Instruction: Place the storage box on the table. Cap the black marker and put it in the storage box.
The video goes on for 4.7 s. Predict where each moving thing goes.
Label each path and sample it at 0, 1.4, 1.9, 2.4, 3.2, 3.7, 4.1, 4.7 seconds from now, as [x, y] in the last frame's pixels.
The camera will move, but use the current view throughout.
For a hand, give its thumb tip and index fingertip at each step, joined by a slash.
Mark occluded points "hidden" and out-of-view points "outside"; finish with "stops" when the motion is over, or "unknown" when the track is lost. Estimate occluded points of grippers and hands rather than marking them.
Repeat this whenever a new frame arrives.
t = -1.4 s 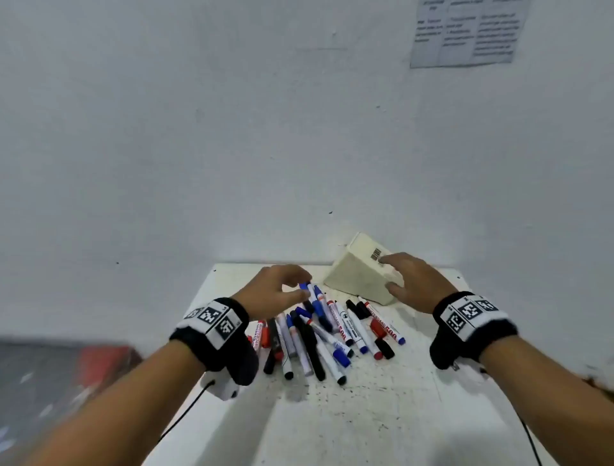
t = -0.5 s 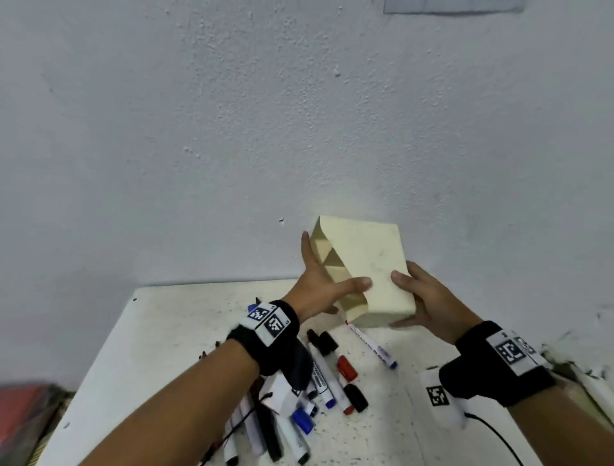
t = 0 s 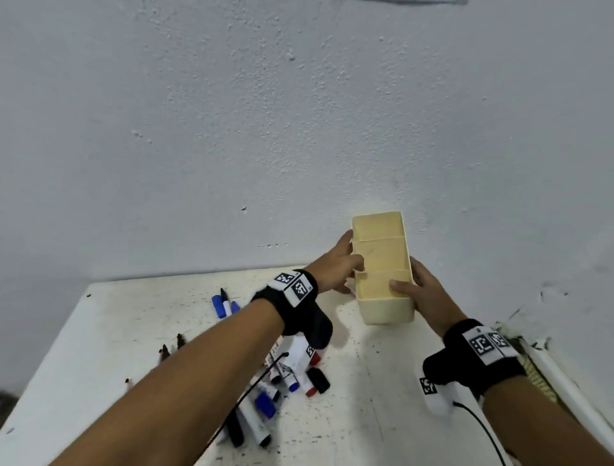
cream storage box: [382, 267] [435, 276] [358, 279] [325, 284] [310, 305] stops
left hand: [366, 264]/[366, 231] [365, 331]/[368, 304] [308, 375]/[323, 331] [183, 378]/[194, 324] outside/[149, 373] [156, 416]/[153, 362] [171, 367]/[185, 341] [201, 406]/[210, 382]
right hand: [388, 278]/[391, 255] [451, 272]/[442, 262] [372, 276]/[367, 258] [337, 289]/[346, 267] [226, 424]/[203, 372] [216, 407]/[212, 387] [213, 413]/[214, 401] [207, 408]/[224, 392]

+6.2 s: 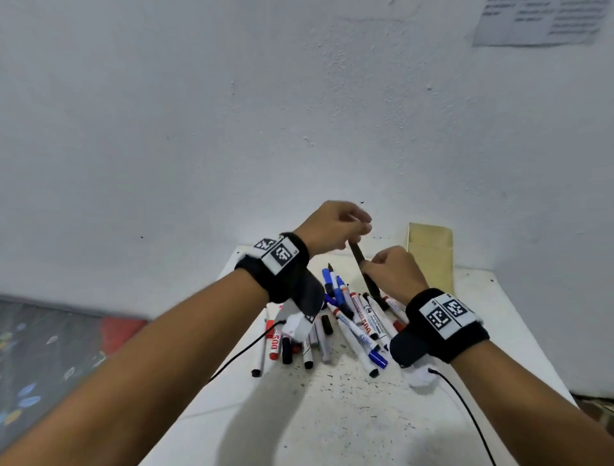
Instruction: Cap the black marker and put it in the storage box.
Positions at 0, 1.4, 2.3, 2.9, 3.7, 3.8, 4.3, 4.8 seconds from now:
black marker: [366, 274] [295, 294] [266, 305] [288, 304] [244, 321] [249, 321] [276, 304] [283, 304]
black marker cap: hidden [325, 324] [325, 324] [325, 324] [325, 324] [325, 321] [306, 276] [345, 291]
left hand: [367, 225]/[369, 223] [297, 288]/[307, 292] [267, 305]/[272, 305] [286, 308]/[295, 309] [245, 321]/[248, 324] [249, 322]/[254, 325] [274, 308]/[282, 307] [280, 308]/[289, 309]
right hand: [361, 264]/[368, 279] [368, 327]/[367, 324] [298, 294]/[311, 269] [308, 281]/[321, 275] [329, 331]/[322, 314] [327, 336]/[322, 316] [293, 291]/[315, 272] [340, 298]/[347, 290]

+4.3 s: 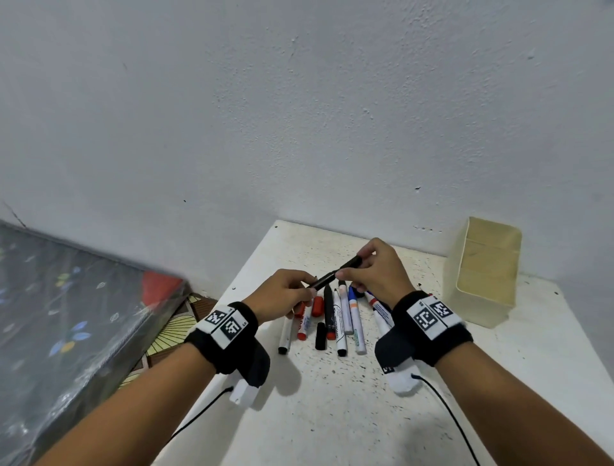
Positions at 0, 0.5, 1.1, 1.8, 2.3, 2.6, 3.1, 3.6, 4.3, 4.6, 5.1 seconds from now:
black marker: [315, 286] [322, 287] [379, 294] [374, 297] [365, 298] [369, 299] [333, 291] [345, 289] [350, 291] [338, 283] [336, 287]
black marker cap: [351, 262] [390, 283] hidden hidden hidden hidden hidden hidden hidden hidden hidden
black marker cap: hidden hidden [456, 348] [424, 294] [432, 292] [399, 292] hidden hidden hidden hidden hidden
black marker cap: hidden hidden hidden hidden hidden hidden [426, 300] [423, 291] [372, 283] hidden hidden
left hand: [313, 290]/[321, 291] [318, 291]/[327, 293] [372, 298]/[380, 299] [369, 304]/[380, 297] [363, 302]/[371, 298] [364, 305]/[370, 300] [332, 294]/[337, 293] [342, 293]/[347, 294] [351, 293]/[357, 295] [336, 286]/[341, 288] [332, 290]/[337, 293]
right hand: [335, 275]/[360, 259] [383, 289]/[392, 282] [454, 358]/[464, 346] [425, 301]/[413, 276] [431, 290]/[438, 286] [401, 290]/[407, 288] [431, 280]/[417, 262] [430, 293]/[426, 286] [371, 273]/[385, 279] [380, 288]/[384, 281] [385, 294]/[378, 289]

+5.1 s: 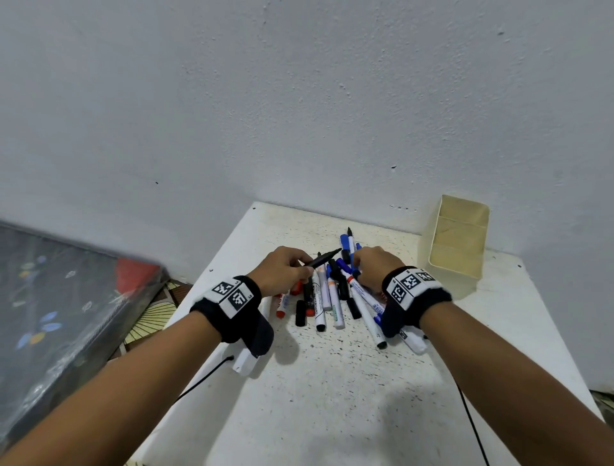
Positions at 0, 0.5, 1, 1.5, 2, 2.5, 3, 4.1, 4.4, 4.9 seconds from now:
black marker: [314, 264] [312, 265] [318, 269] [308, 265] [311, 264] [318, 266] [322, 265] [295, 264] [285, 258] [298, 260]
black marker cap: hidden hidden hidden hidden hidden [365, 239] [338, 242] hidden hidden hidden
left hand: [310, 268]/[314, 270] [309, 270]/[313, 272] [314, 274]/[320, 276] [305, 270]/[311, 272] [309, 269]/[313, 271] [315, 271]/[320, 271] [320, 271]/[325, 272] [292, 268]/[297, 271] [282, 264]/[286, 265] [294, 266]/[299, 267]
right hand: [362, 271]/[355, 267] [363, 246]/[358, 239] [345, 255]/[348, 251] [402, 252]/[388, 241] [393, 268]/[387, 268] [368, 237]/[366, 229] [343, 238]/[349, 238] [350, 258]/[342, 247] [336, 266]/[331, 260] [341, 237]/[328, 238]

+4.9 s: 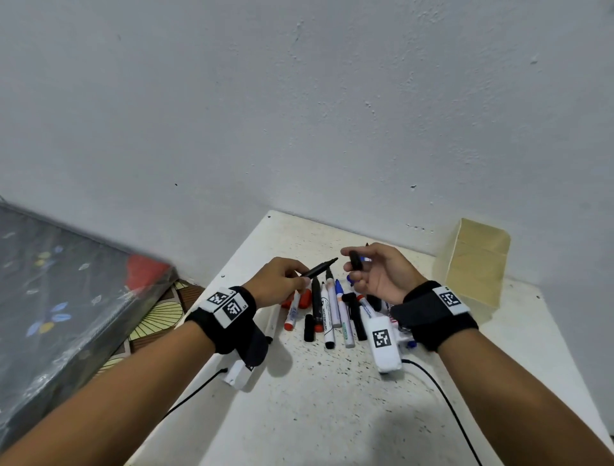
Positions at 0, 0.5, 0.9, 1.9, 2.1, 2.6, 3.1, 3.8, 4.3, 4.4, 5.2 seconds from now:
black marker: [311, 274] [315, 276] [315, 273] [298, 274] [301, 273] [311, 274] [311, 270] [305, 277] [309, 275] [308, 273] [312, 280]
black marker cap: hidden hidden hidden hidden hidden hidden hidden [350, 291] [335, 259] [330, 257] hidden
right hand: [357, 254]/[343, 254] [350, 268]/[348, 258] [348, 263]/[349, 251] [361, 274]/[357, 263] [355, 276]/[357, 265] [330, 259]/[346, 248] [340, 251]/[347, 250] [346, 302]/[350, 286] [322, 264]/[341, 259] [322, 254]/[338, 256] [350, 318]/[353, 302]

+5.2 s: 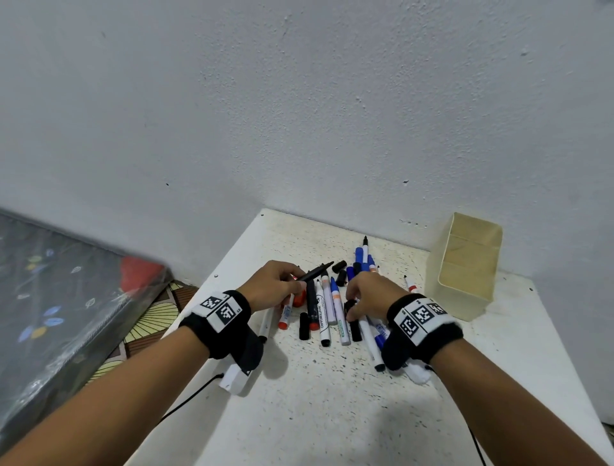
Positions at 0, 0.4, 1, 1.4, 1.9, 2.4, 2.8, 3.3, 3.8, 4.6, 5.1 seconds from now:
black marker: [306, 278] [306, 279] [311, 277] [302, 277] [310, 279] [321, 288] [319, 273] [314, 277] [308, 281] [286, 280] [316, 282]
black marker cap: [350, 307] [350, 309] [341, 256] [345, 277] hidden hidden hidden hidden hidden hidden hidden
black marker cap: [356, 331] [356, 331] [356, 331] [356, 331] [356, 330] [358, 259] [383, 247] [366, 259] hidden hidden hidden
black marker cap: [304, 326] [304, 326] [304, 326] [304, 326] [304, 326] [304, 326] [304, 326] [304, 326] [304, 326] [336, 257] [341, 264]
left hand: [303, 282]/[308, 283] [302, 284]/[308, 285] [309, 283]/[313, 285] [298, 283]/[304, 283] [306, 284]/[311, 285] [317, 292]/[322, 292] [317, 279]/[322, 279] [312, 284]/[317, 285] [302, 287]/[307, 287] [283, 286]/[289, 286] [310, 288]/[315, 288]
right hand: [345, 315]/[348, 299] [343, 319]/[348, 298] [341, 261]/[350, 255] [350, 269]/[352, 270] [353, 346]/[353, 319] [338, 266]/[355, 258] [367, 240]/[364, 249] [372, 255]/[376, 249] [347, 277]/[353, 272] [319, 269]/[343, 247] [338, 266]/[350, 258]

